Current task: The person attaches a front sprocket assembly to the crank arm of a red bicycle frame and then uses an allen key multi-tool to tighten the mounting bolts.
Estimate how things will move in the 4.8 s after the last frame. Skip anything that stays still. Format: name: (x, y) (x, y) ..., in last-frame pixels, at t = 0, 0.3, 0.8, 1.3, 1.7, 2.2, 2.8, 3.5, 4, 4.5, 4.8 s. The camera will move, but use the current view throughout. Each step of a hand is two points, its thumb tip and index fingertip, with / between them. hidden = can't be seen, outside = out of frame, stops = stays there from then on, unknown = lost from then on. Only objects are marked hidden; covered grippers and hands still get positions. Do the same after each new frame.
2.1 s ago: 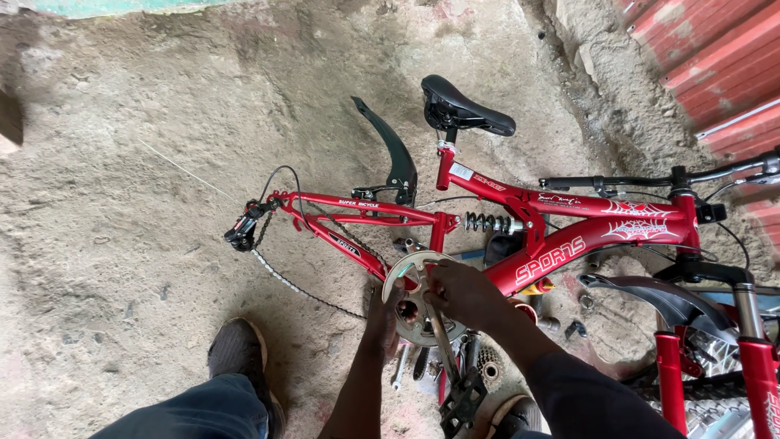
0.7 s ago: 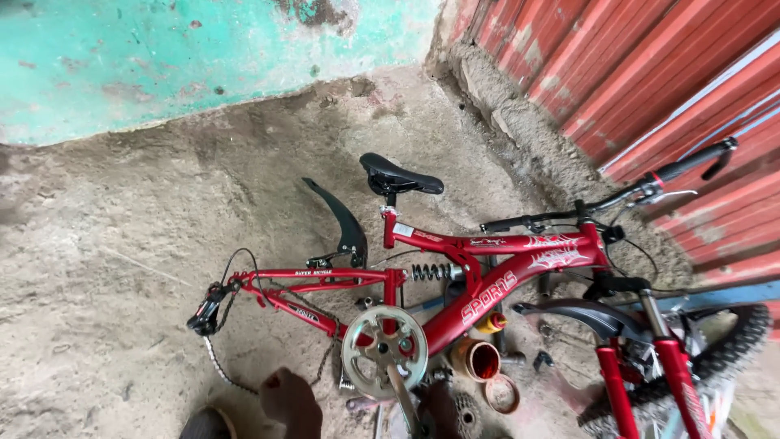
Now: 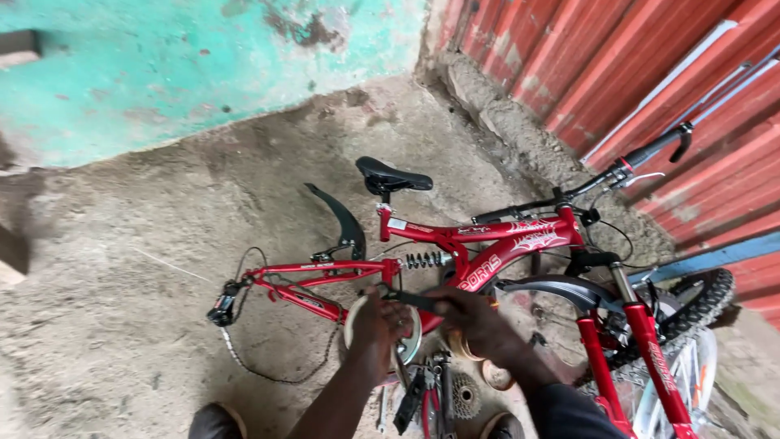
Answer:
black-handled socket wrench: (412, 299) (397, 286) (409, 281) (418, 273) (416, 305) (396, 306) (426, 281) (386, 305) (386, 311) stops
left hand: (369, 289)/(395, 298) (372, 267)/(392, 273) (407, 260)/(408, 254) (407, 266)/(410, 264) (399, 283)/(406, 282) (390, 304)/(408, 298) (388, 305)/(388, 312) (384, 317)/(380, 317) (379, 324)/(379, 318) stops
right hand: (435, 310)/(425, 302) (428, 293)/(422, 294) (420, 255)/(420, 256) (419, 270)/(419, 268) (407, 280)/(405, 275) (388, 305)/(387, 296) (421, 294)/(422, 278) (395, 309)/(380, 302) (389, 315)/(381, 304) (394, 322)/(385, 312) (395, 321)/(382, 313)

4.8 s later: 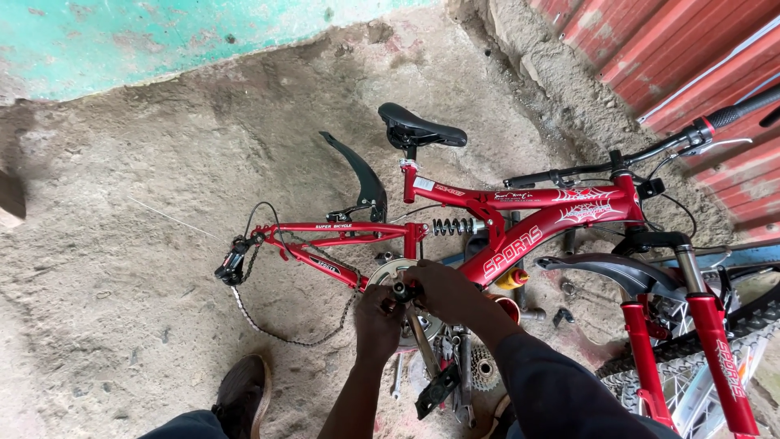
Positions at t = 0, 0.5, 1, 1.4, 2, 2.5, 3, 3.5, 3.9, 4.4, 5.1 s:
black-handled socket wrench: (411, 291) (411, 292) (411, 290) (410, 292) (410, 291) (409, 290) (412, 280) (410, 284) (415, 295) (413, 309) (413, 289)
left hand: (405, 302)/(400, 299) (408, 299)/(398, 294) (418, 301)/(397, 289) (414, 302)/(395, 287) (408, 297)/(403, 294) (405, 302)/(401, 296) (406, 302)/(400, 298) (405, 308)/(401, 294) (393, 300)/(397, 298) (405, 295)/(393, 284) (401, 291)/(404, 291)
right hand: (420, 297)/(405, 288) (418, 299)/(410, 286) (426, 296)/(413, 289) (420, 296)/(413, 289) (418, 293)/(411, 289) (421, 291)/(403, 288) (413, 285)/(401, 285) (413, 282)/(403, 286) (421, 297)/(405, 290) (406, 306)/(414, 301) (425, 286)/(405, 286)

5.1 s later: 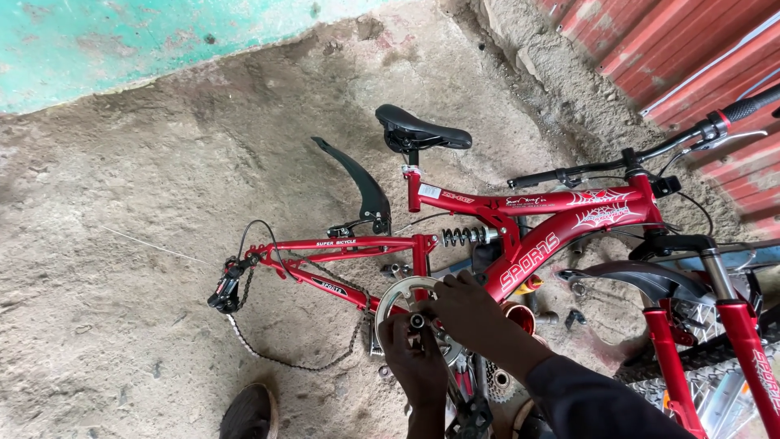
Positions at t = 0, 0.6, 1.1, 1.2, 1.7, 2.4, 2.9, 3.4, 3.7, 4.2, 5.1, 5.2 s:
black-handled socket wrench: (431, 313) (450, 349) (456, 349) (459, 342) (432, 307) (450, 350) (439, 320) (434, 304) (432, 311) (441, 348) (427, 298) (424, 296)
left hand: (421, 319)/(424, 319) (417, 314)/(417, 324) (412, 316)/(412, 318) (413, 312)/(413, 311) (426, 338)/(412, 325) (420, 318)/(419, 322) (419, 321)/(405, 317) (414, 310)/(403, 332) (412, 314)/(401, 375) (412, 309)/(407, 358) (412, 311)/(394, 361) (411, 311)/(397, 357)
right hand: (442, 307)/(421, 309) (432, 346)/(428, 342) (427, 330)/(427, 333) (439, 339)/(433, 335) (427, 303)/(439, 311) (438, 343)/(443, 349) (452, 328)/(429, 321) (428, 304)/(433, 304) (441, 304)/(442, 311) (418, 331)/(417, 332) (435, 301)/(424, 305) (420, 308)/(422, 310)

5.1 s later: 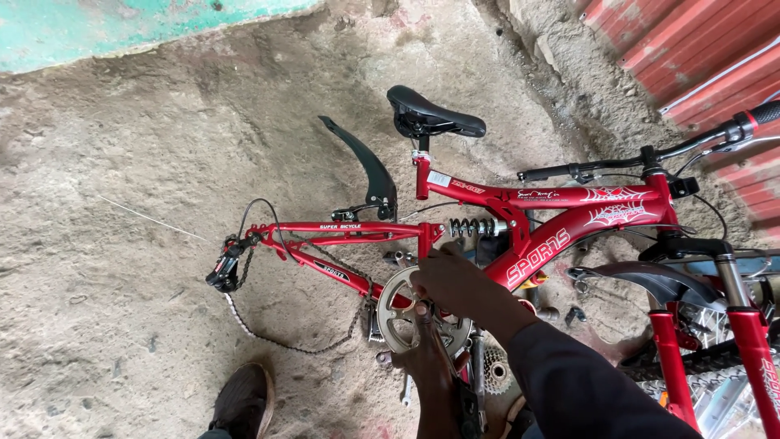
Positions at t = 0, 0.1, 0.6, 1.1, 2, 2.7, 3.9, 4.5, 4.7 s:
black-handled socket wrench: (434, 289) (431, 287) (443, 332) (434, 297) (436, 298) (442, 304) (430, 294) (445, 326) (448, 310)
left hand: (420, 302)/(398, 351) (419, 302)/(400, 347) (423, 309)/(398, 354) (426, 316)/(393, 354) (428, 307)/(395, 351) (426, 309)/(381, 357) (410, 311)/(390, 350) stops
right hand: (441, 293)/(430, 296) (425, 299)/(428, 301) (436, 326)/(434, 316) (438, 303)/(428, 309) (430, 308)/(433, 308) (433, 303)/(442, 311) (437, 295)/(424, 297) (434, 320)/(441, 336) (437, 312)/(438, 309)

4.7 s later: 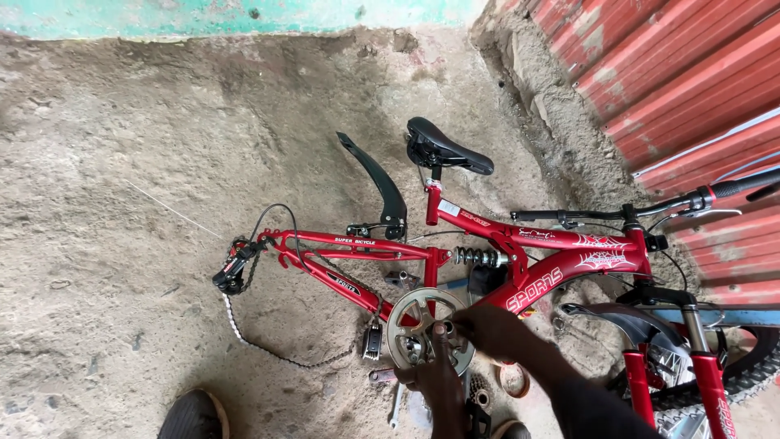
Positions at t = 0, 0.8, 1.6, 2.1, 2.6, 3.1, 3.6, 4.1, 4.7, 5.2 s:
black-handled socket wrench: (464, 329) (456, 350) (457, 346) (458, 316) (461, 333) (455, 323) (452, 323) (454, 325) (445, 350) (454, 341)
left hand: (439, 325)/(402, 369) (444, 326)/(401, 370) (442, 324)/(400, 369) (441, 323)/(396, 365) (439, 327)/(398, 365) (436, 326)/(393, 368) (433, 326)/(395, 365) (424, 365)/(466, 391) (433, 353)/(464, 377) (436, 326)/(407, 355)
right hand: (455, 330)/(453, 328) (451, 351)/(451, 364) (451, 350)/(458, 363) (453, 321)/(455, 319) (455, 336)/(463, 339) (448, 321)/(466, 331) (447, 324)/(466, 331) (451, 335)/(453, 326) (445, 351)/(444, 363) (450, 345)/(446, 353)

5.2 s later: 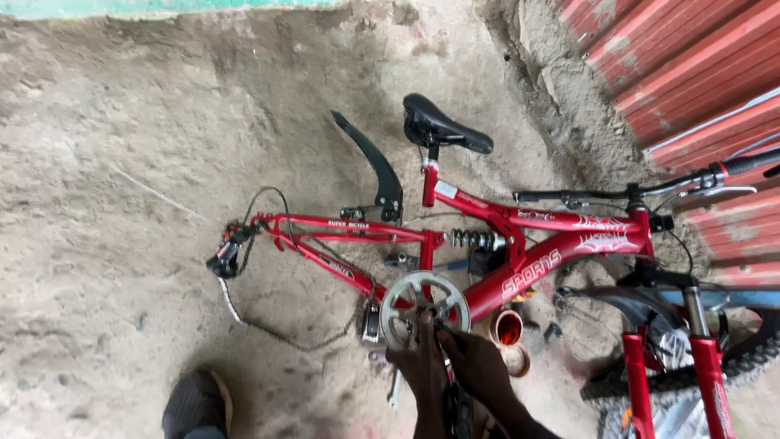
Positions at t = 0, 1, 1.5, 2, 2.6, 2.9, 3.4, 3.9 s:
black-handled socket wrench: (446, 329) (438, 298) (445, 309) (442, 307) (471, 280) (468, 285) (462, 299) (461, 291)
silver chainring with crank arm and pedal: (424, 316) (422, 319) (422, 320) (422, 316) (445, 284) stops
red bicycle frame: (516, 248) (516, 248) (516, 248) (516, 248) (540, 238) stops
left hand: (426, 314)/(400, 342) (426, 316)/(396, 350) (426, 317)/(395, 352) (429, 330)/(409, 344) (441, 303)/(448, 317) (443, 303)/(438, 327) (448, 303)/(444, 330) (429, 287)/(406, 306)
right hand: (441, 333)/(438, 340) (431, 306)/(448, 293) (439, 310)/(459, 311) (445, 304)/(457, 310) (469, 287)/(473, 287) (464, 291)/(475, 288) (459, 297)/(461, 314) (461, 293)/(465, 322)

